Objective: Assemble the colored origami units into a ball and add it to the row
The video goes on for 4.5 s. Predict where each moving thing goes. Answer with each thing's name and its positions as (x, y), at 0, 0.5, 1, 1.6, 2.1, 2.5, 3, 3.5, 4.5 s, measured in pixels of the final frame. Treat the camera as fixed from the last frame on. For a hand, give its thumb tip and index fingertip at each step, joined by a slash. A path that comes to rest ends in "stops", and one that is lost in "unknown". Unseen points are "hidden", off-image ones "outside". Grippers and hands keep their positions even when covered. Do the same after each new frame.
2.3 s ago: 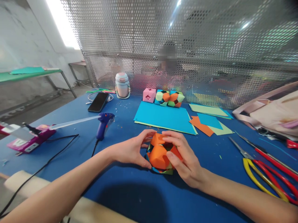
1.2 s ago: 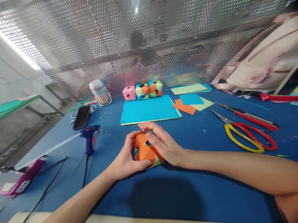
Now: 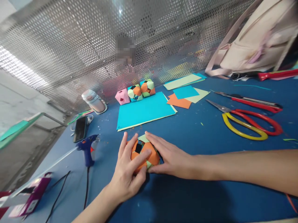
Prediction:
multicolored origami ball: (145, 155) (143, 156) (142, 157) (138, 153) (133, 152) (127, 150) (129, 149) stops
left hand: (140, 163)/(153, 152) (149, 174)/(147, 151) (146, 179)/(145, 155) (144, 177)/(138, 150) (136, 177)/(135, 143) (134, 169)/(125, 136) (134, 163)/(125, 137) (132, 153)/(125, 139) (132, 156)/(126, 140)
right hand: (147, 175)/(142, 136) (155, 174)/(146, 133) (154, 174)/(143, 137) (149, 170)/(141, 135) (141, 159)/(135, 133) (134, 151)/(128, 133) (137, 153)/(132, 132) (137, 151)/(134, 133) (138, 154)/(132, 136)

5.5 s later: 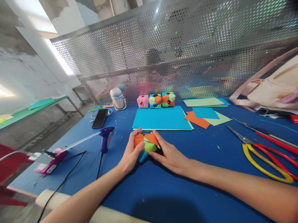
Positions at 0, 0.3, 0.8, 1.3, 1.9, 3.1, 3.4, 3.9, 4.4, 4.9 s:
multicolored origami ball: (146, 145) (148, 144) (146, 141) (146, 142) (150, 145) (156, 145) stops
left hand: (143, 142)/(142, 131) (153, 157)/(146, 132) (149, 145)/(143, 127) (147, 134)/(147, 128) (147, 133)/(151, 134) (148, 130)/(155, 131) (145, 128)/(152, 133) (150, 135)/(152, 130) (158, 149)/(158, 138) (154, 148)/(158, 140)
right hand: (149, 153)/(151, 130) (150, 151)/(152, 129) (156, 150)/(151, 126) (157, 153)/(150, 126) (155, 167)/(150, 129) (160, 163)/(151, 129) (162, 158)/(152, 129) (157, 158)/(153, 129) stops

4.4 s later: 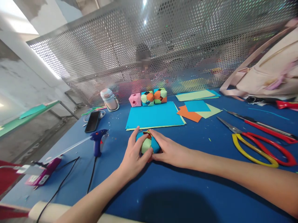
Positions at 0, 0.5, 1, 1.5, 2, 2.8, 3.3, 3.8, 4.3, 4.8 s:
left hand: (150, 149)/(150, 137) (146, 148)/(149, 139) (145, 149)/(149, 141) (143, 150)/(146, 142) (143, 151)/(146, 143) (144, 153)/(148, 143) (145, 154)/(148, 144) (146, 154)/(149, 144) stops
right hand: (150, 157)/(145, 129) (148, 157)/(146, 129) (148, 157)/(143, 129) (151, 154)/(145, 127) (149, 155)/(145, 127) (150, 158)/(144, 127) (149, 156)/(145, 126) (156, 153)/(146, 128) (154, 149)/(147, 129) (156, 147)/(148, 130)

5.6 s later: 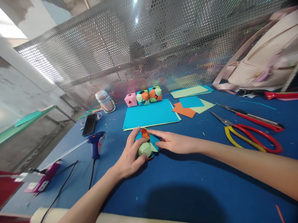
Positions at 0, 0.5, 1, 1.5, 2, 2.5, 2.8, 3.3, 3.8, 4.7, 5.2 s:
multicolored origami ball: (147, 144) (147, 145) (147, 145) (146, 145) (146, 145) (147, 148) (146, 148) (145, 146) (155, 130) (154, 129) (153, 125)
left hand: (144, 154)/(149, 141) (145, 151)/(148, 141) (145, 151)/(148, 141) (145, 152)/(140, 131) (147, 154)/(145, 136) (147, 175)/(149, 141) (149, 170)/(148, 140) (149, 161)/(148, 135) (159, 116)/(159, 126) (153, 117)/(153, 119) (151, 116)/(156, 122)
right hand: (155, 144)/(144, 129) (155, 143)/(145, 130) (153, 147)/(144, 133) (153, 150)/(148, 128) (152, 151)/(148, 135) (152, 154)/(148, 134) (151, 154)/(146, 134) (151, 149)/(147, 132) (158, 119)/(156, 129) (156, 119)/(158, 123) (158, 126)/(160, 115)

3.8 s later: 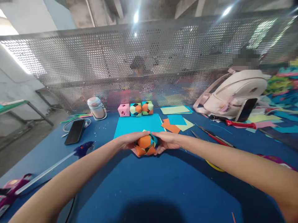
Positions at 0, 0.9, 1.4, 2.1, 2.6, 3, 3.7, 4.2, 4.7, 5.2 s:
orange and green origami unit: hidden hidden hidden (138, 147) (134, 155) (134, 155) (134, 155) (134, 155) (134, 157) (139, 145)
left hand: (152, 132)/(151, 140) (147, 133)/(145, 133) (145, 131)/(148, 136) (143, 132)/(140, 142) (142, 134)/(142, 132) (143, 134)/(143, 136) (141, 133)/(141, 138) (138, 135)/(139, 135) (130, 154)/(133, 153) (138, 148)/(137, 152)
right hand: (150, 134)/(148, 143) (149, 133)/(150, 137) (151, 141)/(151, 130) (151, 146)/(151, 131) (149, 153)/(148, 131) (147, 154)/(144, 129) (146, 148)/(142, 129) stops

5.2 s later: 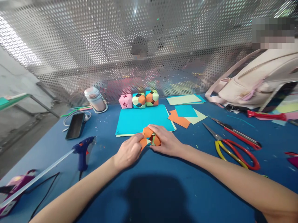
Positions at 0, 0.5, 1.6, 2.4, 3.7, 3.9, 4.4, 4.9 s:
left hand: (142, 146)/(141, 151) (143, 144)/(144, 147) (144, 147)/(148, 144) (145, 145)/(148, 140) (146, 144)/(147, 138) (147, 149)/(149, 133) (147, 148)/(149, 127) (148, 148)/(150, 127)
right hand: (151, 146)/(146, 126) (151, 145)/(146, 126) (150, 144)/(146, 126) (151, 144)/(147, 125) (162, 148)/(149, 122) (159, 146)/(149, 123) (157, 148)/(149, 123) (163, 142)/(157, 123)

